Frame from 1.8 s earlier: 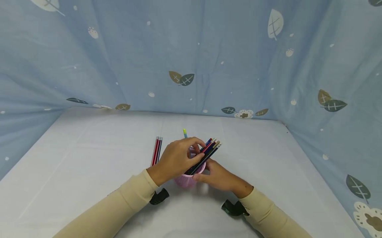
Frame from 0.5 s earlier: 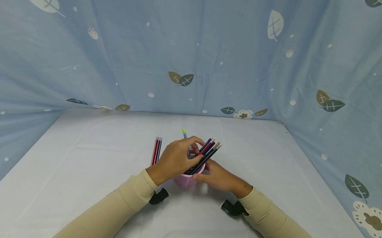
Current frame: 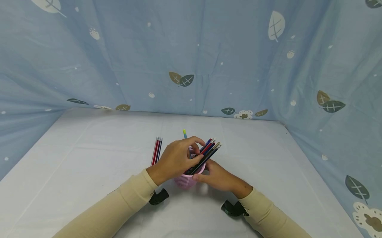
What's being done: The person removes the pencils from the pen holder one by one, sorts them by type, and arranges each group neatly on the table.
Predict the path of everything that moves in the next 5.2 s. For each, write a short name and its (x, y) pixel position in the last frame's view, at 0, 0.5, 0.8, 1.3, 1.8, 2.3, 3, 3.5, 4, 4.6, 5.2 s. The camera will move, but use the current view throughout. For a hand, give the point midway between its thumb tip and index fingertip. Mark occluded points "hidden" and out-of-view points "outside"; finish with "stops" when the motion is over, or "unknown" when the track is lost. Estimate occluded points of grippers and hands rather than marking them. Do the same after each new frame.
red pencil with white eraser: (201, 153) (197, 149) (192, 141) (174, 128) (164, 127) (161, 131) (156, 142) (152, 148) (152, 155) stops
left hand: (203, 153) (200, 143) (194, 134) (170, 112) (160, 104) (157, 107) (156, 118) (152, 127) (153, 137) (154, 142) (156, 137)

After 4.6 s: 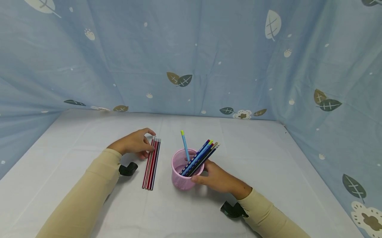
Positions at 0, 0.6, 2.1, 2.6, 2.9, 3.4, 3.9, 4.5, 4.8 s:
left hand: (152, 143) (154, 138) (195, 151) (201, 160) stops

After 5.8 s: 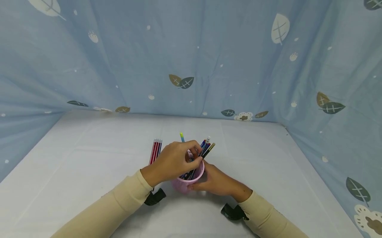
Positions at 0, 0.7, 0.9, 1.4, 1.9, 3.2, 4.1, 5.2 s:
navy striped pencil with white eraser: (198, 157) (181, 136) (165, 131) (145, 141) (146, 153) (147, 164) (151, 155) (151, 155)
left hand: (199, 159) (179, 125) (162, 115) (142, 126) (145, 139) (149, 149) (164, 140) (183, 166)

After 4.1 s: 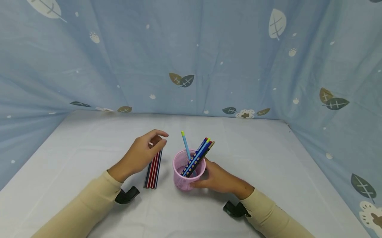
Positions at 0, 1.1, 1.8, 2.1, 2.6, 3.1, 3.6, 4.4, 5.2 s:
black pencil with gold end: (201, 159) (201, 159) (201, 159) (201, 159) (201, 159) (202, 160) (204, 158) (227, 145) (224, 151)
left hand: (165, 139) (185, 163) stops
right hand: (187, 169) (187, 172) (200, 154) (201, 154) (203, 156) (203, 157) (207, 154) (233, 136) (226, 135)

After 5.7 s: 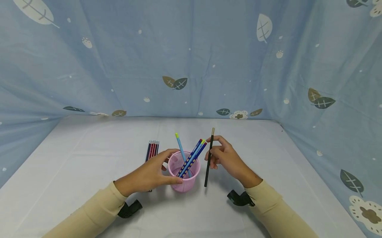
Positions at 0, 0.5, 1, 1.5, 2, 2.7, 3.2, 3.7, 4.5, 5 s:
black pencil with gold end: (209, 157) (207, 159) (207, 161) (206, 164) (206, 167) (208, 170) stops
right hand: (208, 146) (205, 148) (203, 150) (202, 153) (203, 155) (203, 158) (203, 160) (200, 156) (193, 159) (195, 159)

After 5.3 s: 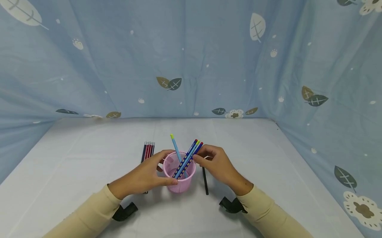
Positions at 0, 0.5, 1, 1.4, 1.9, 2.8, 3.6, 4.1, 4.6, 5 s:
blue spotted pencil with red end: (191, 160) (195, 158) (214, 142) (220, 143) (209, 155) (207, 170) stops
right hand: (192, 159) (198, 151) (221, 133) (223, 129) (207, 143) (201, 157) (198, 161) (195, 155) (189, 156) (192, 156)

